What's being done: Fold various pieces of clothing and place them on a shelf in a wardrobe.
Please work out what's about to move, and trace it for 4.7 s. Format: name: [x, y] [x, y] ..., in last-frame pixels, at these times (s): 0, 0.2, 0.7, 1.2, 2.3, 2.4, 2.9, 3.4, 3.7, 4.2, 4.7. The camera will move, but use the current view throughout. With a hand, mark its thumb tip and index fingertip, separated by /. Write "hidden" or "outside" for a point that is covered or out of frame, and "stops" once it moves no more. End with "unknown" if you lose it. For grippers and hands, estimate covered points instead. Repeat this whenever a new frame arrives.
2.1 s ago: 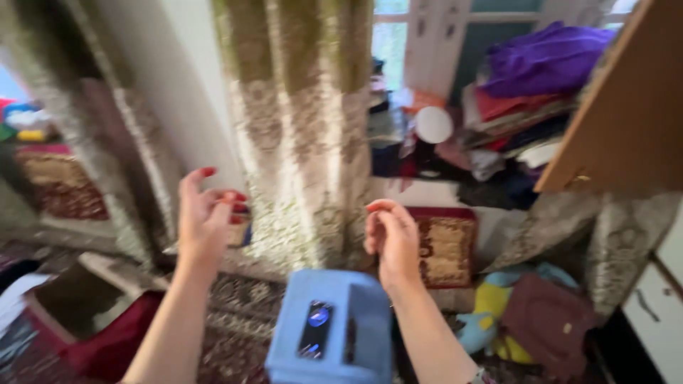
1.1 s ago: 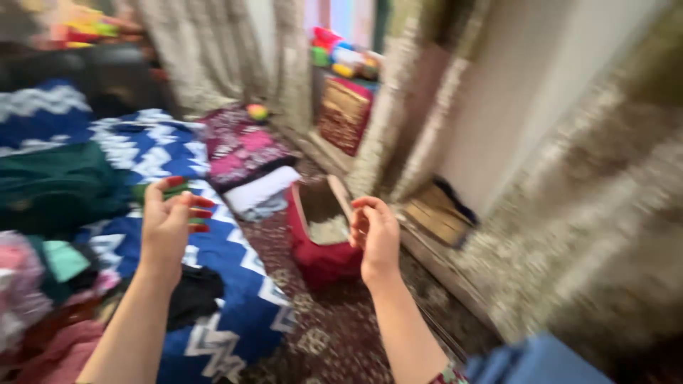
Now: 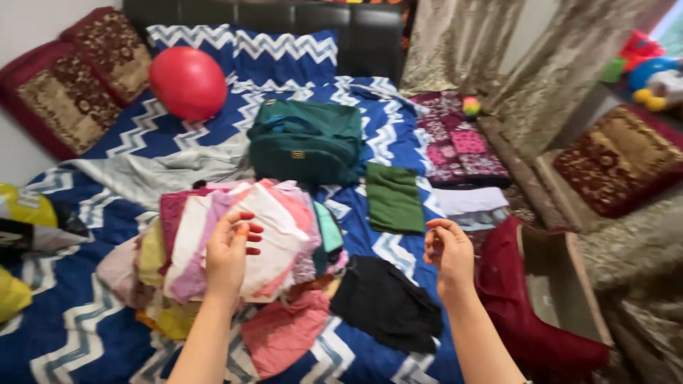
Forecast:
white folded cloth: [267, 237] [267, 237] [267, 237] [267, 237] [249, 224] [248, 215] [327, 237] [385, 258] [339, 239] stops
salmon pink folded garment: [299, 211] [299, 211] [299, 211] [299, 211] [299, 211] [299, 211] [299, 211] [299, 211] [299, 211] [280, 247] [321, 250]
left hand: [245, 227]/[252, 218] [217, 218]/[226, 213] [175, 191]/[184, 187] [180, 174]/[190, 171] [268, 217]/[264, 205] [268, 215]/[268, 202] [301, 240]/[312, 233] [252, 203]/[256, 201] [222, 204]/[224, 196] [253, 239]/[252, 228] [270, 243]/[278, 241]
right hand: [439, 228]/[431, 226] [401, 205]/[394, 203] [351, 175]/[344, 173] [322, 179]/[317, 175] [327, 232]/[327, 228] [317, 234]/[325, 225] [359, 280]/[369, 264] [422, 282]/[441, 281] [341, 268]/[348, 259] [289, 238]/[298, 242] [342, 228]/[356, 218]

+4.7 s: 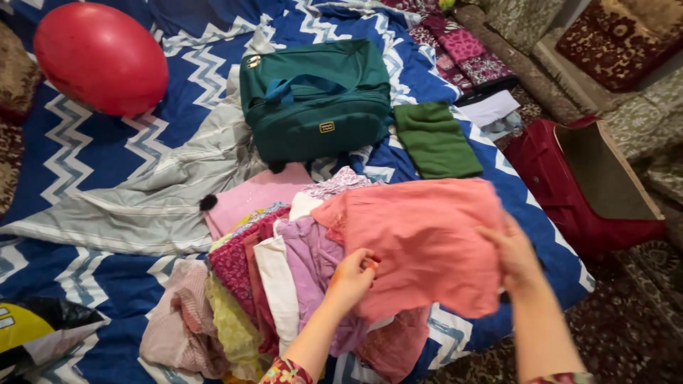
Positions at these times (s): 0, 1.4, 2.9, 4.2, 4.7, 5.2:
salmon pink folded garment: [422, 247] [490, 248] [490, 248] [490, 248] [490, 248] hidden
stack of lilac, white and red clothes: [304, 275] [304, 275] [317, 274] [407, 238] [515, 235] [491, 251]
left hand: [373, 268]/[380, 261] [334, 241]/[339, 236] [232, 272]/[238, 268] [352, 245]/[336, 221] [400, 201]/[393, 180] [395, 196]/[391, 178]
right hand: [476, 229]/[478, 207] [552, 226]/[556, 216] [280, 292]/[305, 242] [440, 240]/[420, 229] [554, 235]/[545, 232] [577, 238]/[591, 234]

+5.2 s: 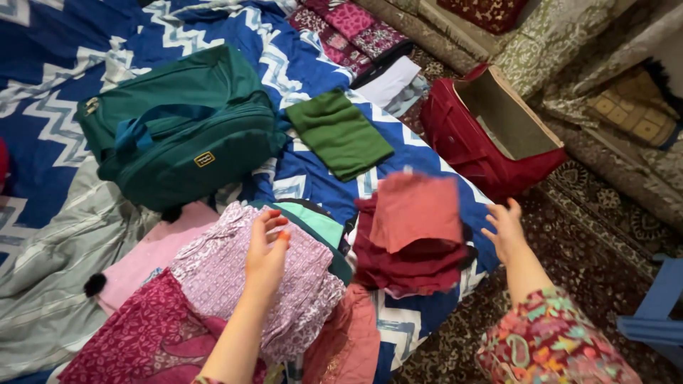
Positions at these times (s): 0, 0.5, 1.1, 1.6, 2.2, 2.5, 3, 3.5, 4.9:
magenta patterned garment: [144, 339] [144, 339] [187, 375] outside [229, 294] [204, 259] [205, 300] [119, 357] [123, 309]
left hand: [286, 233]/[278, 213] [151, 310]/[150, 298] [183, 350]/[180, 337] [202, 357]/[226, 349] [121, 283]/[150, 273] [176, 322]/[187, 321] [208, 340]/[204, 329] [61, 304]/[39, 268] outside/[39, 192]
right hand: [488, 207]/[500, 196] [312, 242]/[308, 226] [192, 337]/[188, 333] [236, 351]/[232, 329] [292, 226]/[293, 212] [319, 234]/[339, 212] [236, 322]/[233, 309] [203, 273]/[182, 242] [304, 191]/[193, 200]

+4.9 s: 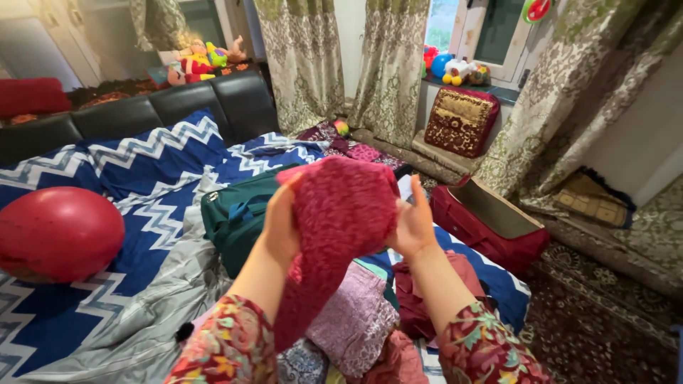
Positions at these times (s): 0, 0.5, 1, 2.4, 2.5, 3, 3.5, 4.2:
magenta patterned garment: [336, 224] [340, 244] [342, 241] [326, 163] [332, 171] [329, 310] [331, 311] [332, 296]
left hand: [299, 173]/[324, 171] [295, 161]/[317, 172] [300, 166]/[317, 167] [250, 113]/[255, 127] [251, 147]/[246, 156] [271, 363]/[278, 343] [269, 359]/[279, 342] [279, 270]/[280, 262]
right hand: [407, 178]/[358, 188] [411, 176]/[381, 185] [416, 177]/[362, 201] [387, 122]/[377, 114] [393, 148]/[380, 141] [415, 327]/[405, 325] [417, 311]/[409, 312] [356, 252]/[353, 240]

